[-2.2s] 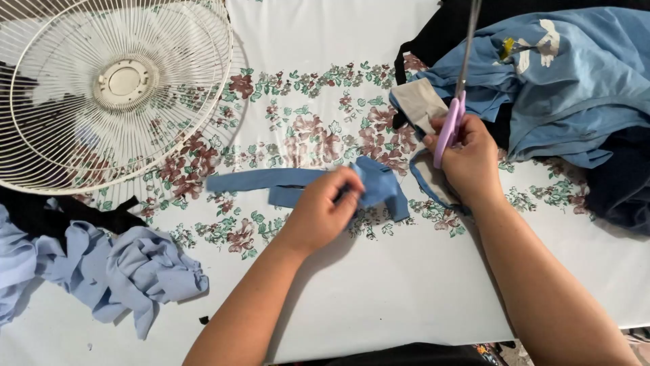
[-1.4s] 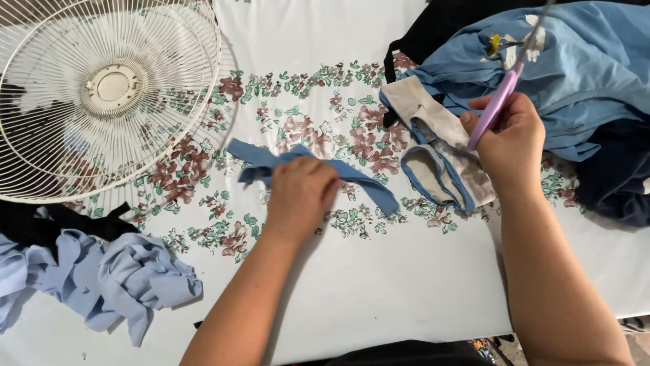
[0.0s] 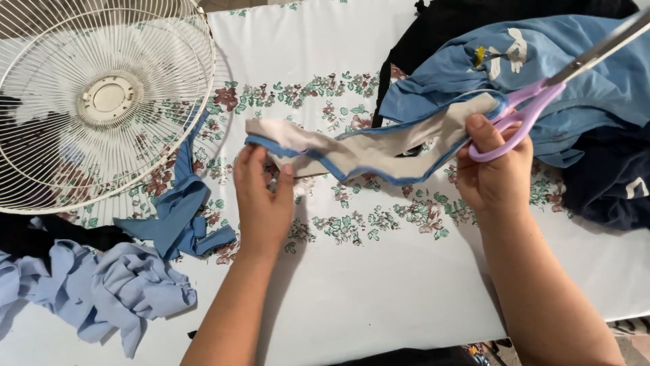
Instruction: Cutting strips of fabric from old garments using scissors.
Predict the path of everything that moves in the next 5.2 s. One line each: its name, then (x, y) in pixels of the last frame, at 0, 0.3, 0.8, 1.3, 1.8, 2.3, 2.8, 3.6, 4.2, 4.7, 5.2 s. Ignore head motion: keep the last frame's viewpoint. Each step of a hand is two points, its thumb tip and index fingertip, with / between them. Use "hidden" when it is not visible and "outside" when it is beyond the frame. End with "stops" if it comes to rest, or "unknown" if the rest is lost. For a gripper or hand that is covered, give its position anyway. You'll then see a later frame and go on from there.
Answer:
purple-handled scissors: (554, 83) (460, 104) (402, 132) (456, 109) (383, 161) (540, 105) (492, 91) (487, 86) (481, 88) (397, 132) (421, 113)
beige fabric band with blue edge: (371, 153) (350, 171) (332, 172) (341, 187) (317, 177) (364, 186) (374, 212) (375, 204) (315, 180) (298, 179) (303, 180)
left hand: (287, 166)/(266, 145) (398, 231)/(383, 191) (345, 188)/(356, 172) (359, 205)/(369, 188) (300, 168)/(320, 155) (281, 211)/(298, 205) (304, 175)/(292, 147) (386, 274)/(375, 260) (284, 199)/(283, 168) (381, 212)/(371, 181) (367, 203)/(339, 151)
right hand: (478, 116)/(483, 120) (425, 180)/(418, 153) (376, 198)/(383, 182) (405, 175)/(413, 158) (358, 230)/(366, 215) (465, 124)/(475, 124) (430, 131)/(439, 123) (430, 135)/(434, 110) (438, 129)/(454, 114) (380, 186)/(379, 173) (393, 162)/(403, 154)

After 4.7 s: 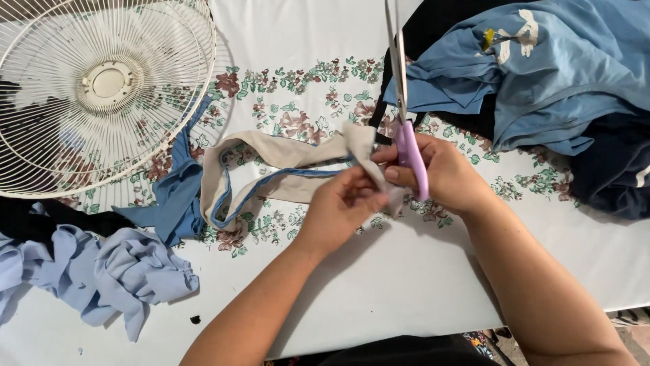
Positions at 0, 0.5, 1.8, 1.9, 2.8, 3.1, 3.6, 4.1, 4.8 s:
purple-handled scissors: (403, 119) (428, 100) (484, 97) (477, 90) (463, 81) (458, 81) (424, 112) (393, 158) (378, 175)
beige fabric band with blue edge: (300, 168) (305, 169) (377, 101) (370, 95) (361, 95) (359, 94) (359, 95) (354, 95) (310, 68)
left hand: (385, 202)/(375, 170) (370, 193)/(343, 139) (383, 91)/(367, 98) (370, 90)/(370, 129) (387, 145)/(376, 133) (390, 151)/(388, 126) (392, 153)/(392, 145) (369, 138)/(383, 140) (309, 88)/(306, 73)
right hand: (385, 175)/(384, 162) (398, 151)/(408, 143) (427, 144)/(441, 129) (418, 139)/(432, 125) (409, 150)/(422, 126) (410, 141)/(426, 125) (404, 153)/(409, 134) (399, 158)/(403, 149) (386, 210)/(382, 214)

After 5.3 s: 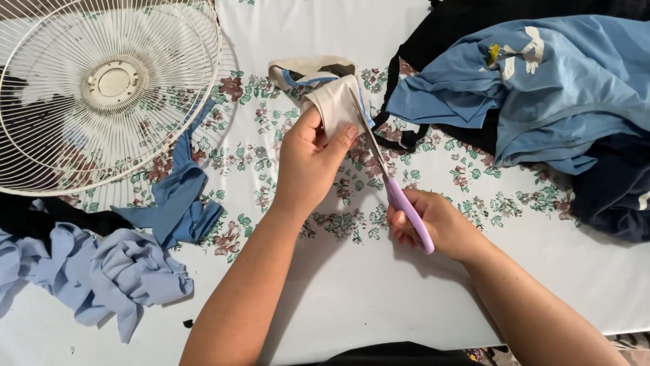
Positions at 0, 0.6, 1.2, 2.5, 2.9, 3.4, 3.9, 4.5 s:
purple-handled scissors: (386, 175) (419, 152) (498, 135) (503, 130) (405, 143) (463, 125) (495, 103) (480, 138)
beige fabric band with blue edge: (327, 94) (320, 92) (360, 118) (355, 135) (354, 166) (364, 182) (383, 162) (398, 162)
left hand: (353, 128)/(352, 111) (335, 117)/(328, 95) (424, 196)/(401, 175) (400, 216)/(388, 211) (401, 251)/(456, 237) (360, 277)/(403, 269) (334, 144)/(320, 146) (383, 183)/(395, 177)
right hand: (390, 216)/(389, 223) (423, 201)/(410, 213) (431, 179)/(448, 163) (451, 175)/(462, 148) (389, 192)/(388, 174) (435, 160)/(443, 156) (465, 150)/(473, 145) (421, 180)/(432, 171)

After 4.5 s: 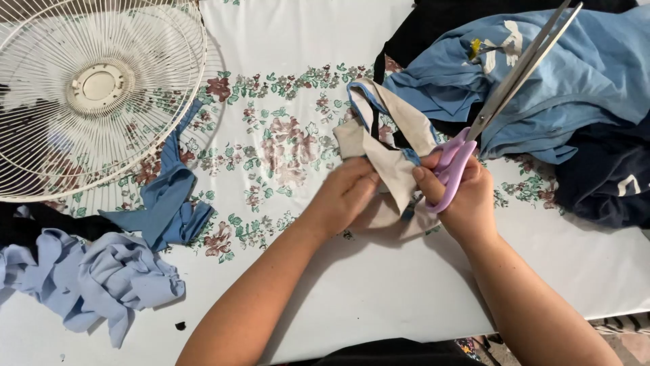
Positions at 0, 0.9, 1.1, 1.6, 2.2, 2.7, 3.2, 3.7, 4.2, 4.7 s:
purple-handled scissors: (475, 130) (467, 123) (438, 131) (437, 132) (488, 139) (433, 148) (457, 135) (392, 158) (372, 185) (370, 179)
beige fabric band with blue edge: (391, 158) (388, 156) (382, 153) (382, 155) (387, 158) (389, 161) (391, 158) (378, 156) (376, 149) (379, 149)
left hand: (376, 181)/(388, 174) (389, 173)/(390, 151) (385, 166)/(384, 140) (393, 170)/(385, 149) (388, 181)/(387, 171) (399, 188)/(390, 138) (397, 180)/(398, 170) (331, 125)/(331, 118) (310, 118)/(316, 111) (319, 127)/(322, 127)
right hand: (415, 175)/(426, 165) (413, 175)/(423, 162) (401, 186)/(412, 167) (400, 184)/(409, 176) (419, 175)/(438, 157) (406, 182)/(414, 170) (410, 178)/(420, 169) (397, 197)/(400, 187) (391, 221)/(385, 233) (388, 210)/(388, 229)

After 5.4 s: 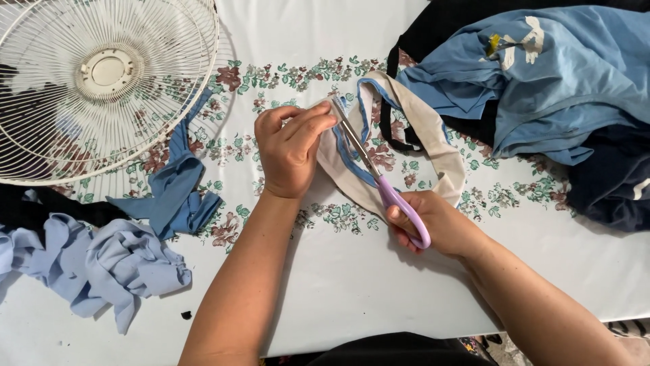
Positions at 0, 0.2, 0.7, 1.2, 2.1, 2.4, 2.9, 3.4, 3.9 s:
purple-handled scissors: (375, 175) (373, 177) (378, 173) (391, 162) (383, 167) (385, 167) (400, 160) (453, 133) (470, 143)
beige fabric band with blue edge: (386, 147) (385, 147) (385, 145) (389, 129) (384, 130) (386, 130) (367, 135) (382, 147) (380, 147)
left hand: (327, 121)/(331, 119) (327, 123)/(335, 121) (327, 133)/(341, 131) (361, 125)/(375, 134) (361, 129)/(353, 114) (363, 131)/(354, 114) (328, 117)/(322, 108) (394, 188)/(359, 156) (357, 178)/(369, 165)
right hand: (385, 209)/(397, 229) (383, 209)/(391, 228) (397, 205)/(400, 229) (391, 196)/(395, 211) (393, 202)/(391, 219) (394, 203)/(392, 219) (404, 203)/(398, 204) (405, 177)/(421, 166) (405, 193)/(423, 178)

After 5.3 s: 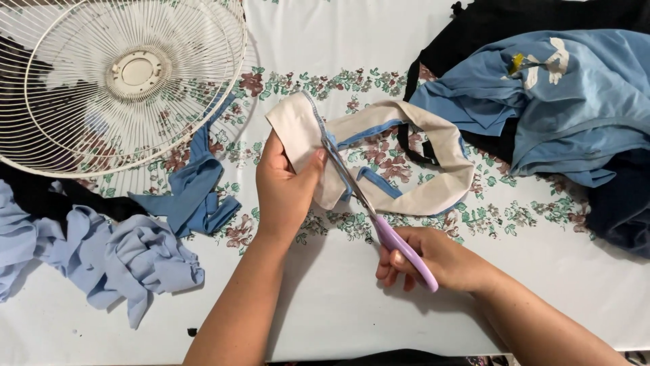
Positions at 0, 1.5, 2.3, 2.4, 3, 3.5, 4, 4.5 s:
purple-handled scissors: (371, 211) (373, 207) (372, 200) (375, 197) (377, 204) (372, 214) (373, 208) (376, 203)
beige fabric band with blue edge: (366, 153) (371, 154) (379, 158) (383, 161) (383, 172) stops
left hand: (322, 151)/(303, 115) (324, 151)/(309, 117) (347, 162)/(324, 120) (360, 173)/(341, 133) (339, 165)/(335, 136) (337, 168)/(331, 136) (348, 173)/(337, 126) (342, 159)/(335, 138)
right hand: (389, 256)/(387, 262) (401, 238)/(391, 264) (392, 237)/(383, 255) (389, 238)/(378, 252) (380, 243)/(391, 257) (381, 253)/(387, 263) (383, 248)/(393, 261) (384, 242)/(391, 255)

